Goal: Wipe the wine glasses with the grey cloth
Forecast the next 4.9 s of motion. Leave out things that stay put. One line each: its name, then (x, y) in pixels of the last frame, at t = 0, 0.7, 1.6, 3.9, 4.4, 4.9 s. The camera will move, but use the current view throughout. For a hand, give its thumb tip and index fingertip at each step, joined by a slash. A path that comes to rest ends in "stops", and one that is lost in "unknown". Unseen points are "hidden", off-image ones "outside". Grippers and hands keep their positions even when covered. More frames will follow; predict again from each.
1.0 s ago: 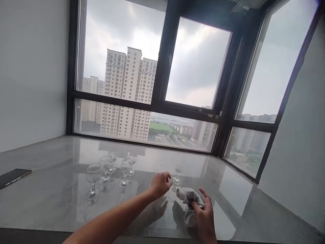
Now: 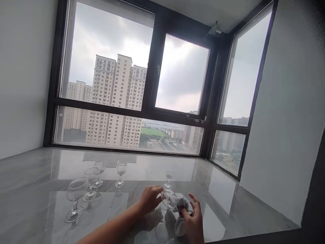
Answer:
grey cloth: (182, 211) (180, 213) (178, 213) hidden hidden (211, 220)
clear wine glass: (169, 199) (168, 198) hidden (176, 205) (181, 213) (175, 188)

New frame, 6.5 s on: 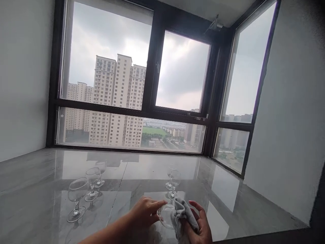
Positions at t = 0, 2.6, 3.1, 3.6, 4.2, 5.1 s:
grey cloth: (182, 216) hidden hidden hidden (157, 191) (161, 205)
clear wine glass: (166, 214) (180, 194) stops
clear wine glass: (77, 197) (77, 197) (104, 199) (158, 204) (150, 192) (154, 201)
left hand: (164, 219)/(167, 204) (93, 214)/(86, 207) (109, 205)/(106, 199) (158, 208)/(158, 193) (150, 198)/(151, 188) (158, 211)/(155, 203)

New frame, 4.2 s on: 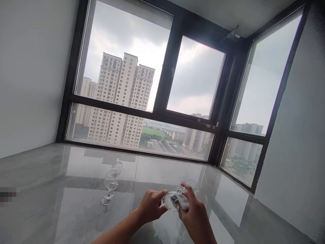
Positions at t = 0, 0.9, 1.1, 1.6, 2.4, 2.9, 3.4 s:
grey cloth: (180, 201) (187, 217) (195, 226) (188, 223) (179, 219) (163, 228) (168, 223)
clear wine glass: (170, 201) (174, 211) (165, 190) (170, 184) (177, 184) stops
clear wine glass: (110, 186) (110, 186) (110, 186) (110, 186) (110, 186) (112, 188) (161, 180)
left hand: (168, 206)/(169, 196) (177, 221)/(172, 212) (167, 200)/(164, 200) (174, 190)/(169, 191) (110, 192)/(98, 182) (118, 193)/(115, 188) (155, 188)/(158, 182)
right hand: (182, 202)/(180, 186) (191, 224)/(187, 196) (198, 216)/(198, 194) unknown

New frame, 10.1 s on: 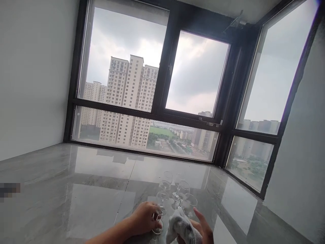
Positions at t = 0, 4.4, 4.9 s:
clear wine glass: (167, 182) (158, 192) (99, 195)
clear wine glass: (160, 209) (104, 169) (104, 169)
left hand: (161, 227)/(158, 223) (156, 204)/(155, 203) (101, 208)/(97, 211)

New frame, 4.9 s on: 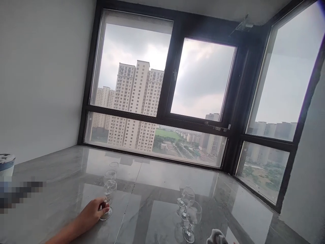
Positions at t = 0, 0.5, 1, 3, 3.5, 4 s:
clear wine glass: (192, 219) (192, 219) (192, 219) (130, 177) stops
left hand: (110, 207)/(107, 210) (101, 209)/(100, 200) (154, 229)/(157, 217) (128, 187)/(129, 186) (153, 210)/(154, 201) (189, 215)/(187, 207)

